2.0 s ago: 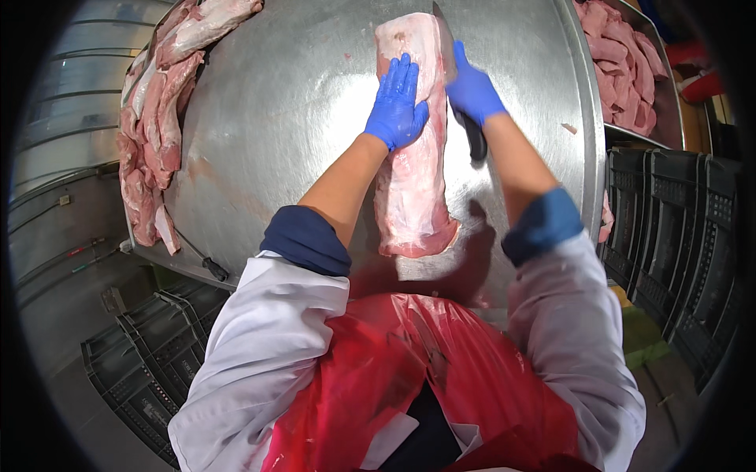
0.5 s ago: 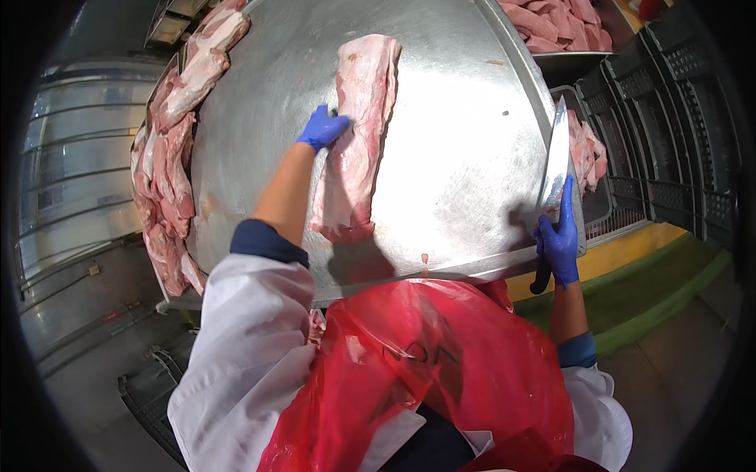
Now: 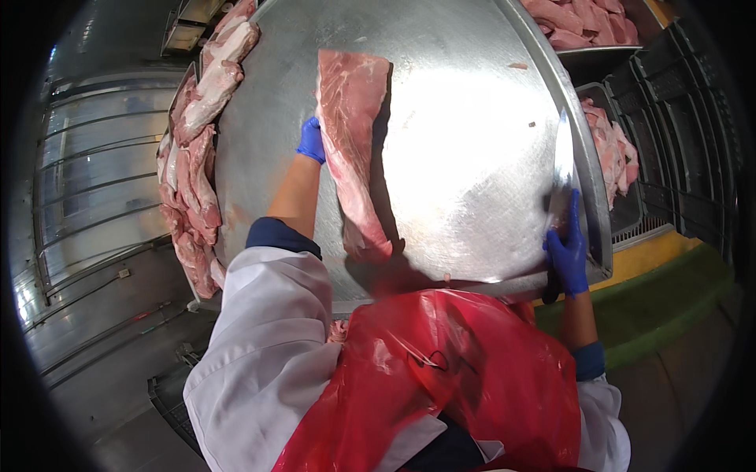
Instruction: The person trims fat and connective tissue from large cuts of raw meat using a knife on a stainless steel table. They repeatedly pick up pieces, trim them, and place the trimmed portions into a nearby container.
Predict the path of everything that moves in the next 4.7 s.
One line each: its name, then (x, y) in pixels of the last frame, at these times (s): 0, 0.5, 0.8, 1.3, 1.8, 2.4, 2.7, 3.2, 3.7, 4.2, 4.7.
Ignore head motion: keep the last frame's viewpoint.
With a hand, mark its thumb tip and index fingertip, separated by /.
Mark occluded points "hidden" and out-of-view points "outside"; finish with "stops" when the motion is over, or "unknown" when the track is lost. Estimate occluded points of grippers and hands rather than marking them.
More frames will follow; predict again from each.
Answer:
black-handled butcher knife: (561, 201) (538, 181) (420, 49) (415, 79) (419, 112) (418, 179) (421, 204) (469, 321) (570, 266) (562, 155) (426, 180)
long pork loin: (352, 147) (368, 128) (378, 118) (368, 118) (370, 126) (367, 163) (371, 170) (381, 174) (369, 200) (377, 194) (364, 216)
strip of meat trimming: hidden hidden hidden hidden hidden hidden hidden hidden hidden (420, 121) (346, 115)
left hand: (326, 113)/(342, 105) (374, 97)/(352, 69) (380, 84)/(363, 56) (380, 86)/(362, 58) (383, 83)/(364, 55) (377, 153)/(364, 122) (378, 141)/(366, 114) (403, 153)/(377, 122) (352, 181)/(368, 148) (423, 134)/(409, 121) (348, 116)/(348, 112)
right hand: (551, 235)/(575, 192) (529, 196)/(546, 153) (417, 59)/(419, 23) (406, 72)/(400, 38) (415, 126)/(416, 86) (418, 173)/(412, 131) (420, 205)/(418, 162) (480, 346)/(481, 306) (567, 298)/(587, 250) (560, 181)/(572, 130) (415, 179)/(396, 140)

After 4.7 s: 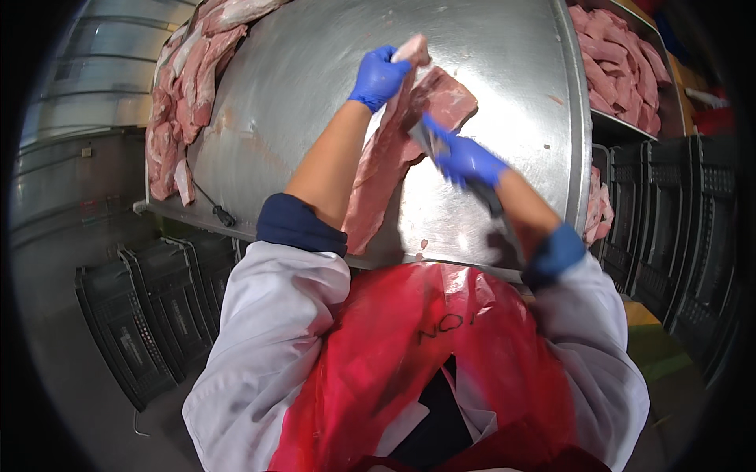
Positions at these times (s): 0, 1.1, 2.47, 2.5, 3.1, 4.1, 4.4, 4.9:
black-handled butcher knife: (442, 151) (403, 167) (360, 198) (358, 201) (336, 211) (344, 194) (358, 223) (348, 187)
long pork loin: (395, 151) (311, 202) (225, 263) (225, 263) (225, 263) (225, 263) (225, 263) (259, 231)
strip of meat trimming: (402, 65) (300, 215) (306, 178) (301, 179) (263, 190) hidden hidden hidden
left hand: (404, 66)/(403, 63) (327, 212)/(327, 195) (301, 164)/(301, 155) (293, 165)/(293, 156) (249, 175)/(246, 168) (233, 304)/(225, 296) (245, 265)/(237, 257) (313, 196)/(314, 193)
right hand: (435, 145)/(430, 106) (414, 182)/(401, 142) (363, 200)/(345, 170) (368, 208)/(347, 178) (350, 222)/(326, 192) (356, 204)/(339, 173) (377, 241)/(362, 206) (354, 203)/(350, 165)

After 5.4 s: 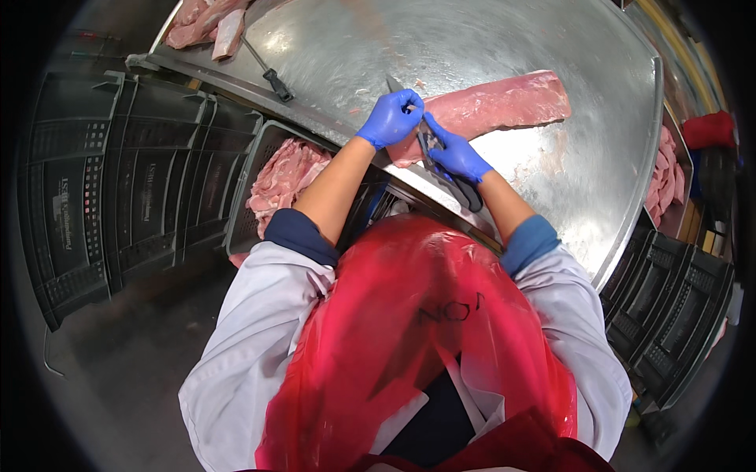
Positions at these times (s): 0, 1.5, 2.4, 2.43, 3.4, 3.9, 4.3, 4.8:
black-handled butcher knife: (428, 144) (568, 215) (428, 109) (429, 113) (549, 206) (584, 257) (595, 271) (595, 250)
long pork loin: (475, 111) (524, 96) (537, 71) (537, 71) (498, 77) (604, 140) (626, 186) (632, 189)
left hand: (417, 109)/(417, 107) (417, 120)/(416, 115) (418, 94)/(411, 93) (414, 92)/(407, 92) (444, 115)/(437, 76) (503, 138)/(504, 133) (544, 211)/(552, 206) (573, 175)/(569, 173)
right hand: (439, 163)/(435, 126) (564, 228)/(580, 195) (442, 135)/(432, 94) (443, 140)/(431, 99) (545, 219)/(564, 185) (573, 275)/(597, 253) (585, 281)/(608, 267) (591, 250)/(613, 236)

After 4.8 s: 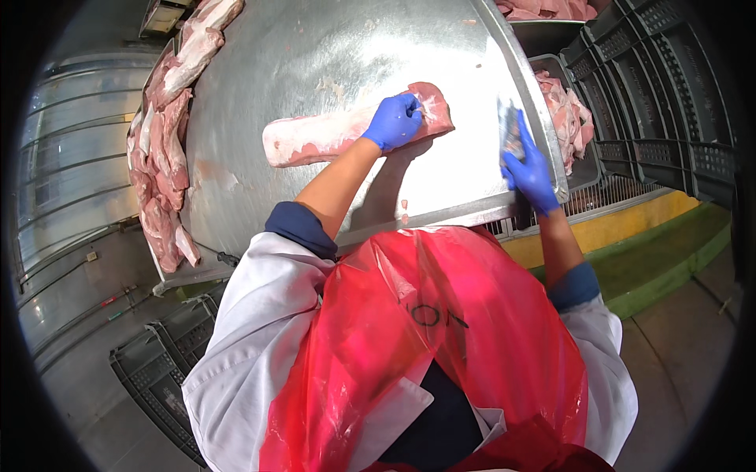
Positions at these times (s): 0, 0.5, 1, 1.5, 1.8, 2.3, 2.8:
black-handled butcher knife: (513, 147) (442, 142) (414, 144) (389, 157) (381, 137) (365, 142) (346, 136)
long pork loin: (358, 127) (353, 130) (360, 126) (347, 135) (327, 135) (321, 134) (306, 143)
left hand: (420, 113)/(418, 114) (420, 102)/(418, 105) (410, 80)/(411, 84) (395, 57)/(395, 62) (408, 70)/(417, 75) (404, 65)/(411, 67) (377, 67)/(383, 73)
right hand: (507, 153)/(521, 111) (443, 156)/(445, 115) (412, 151)/(422, 112) (386, 165)/(397, 126) (375, 176)/(385, 150) (363, 155)/(374, 127) (343, 157)/(352, 134)

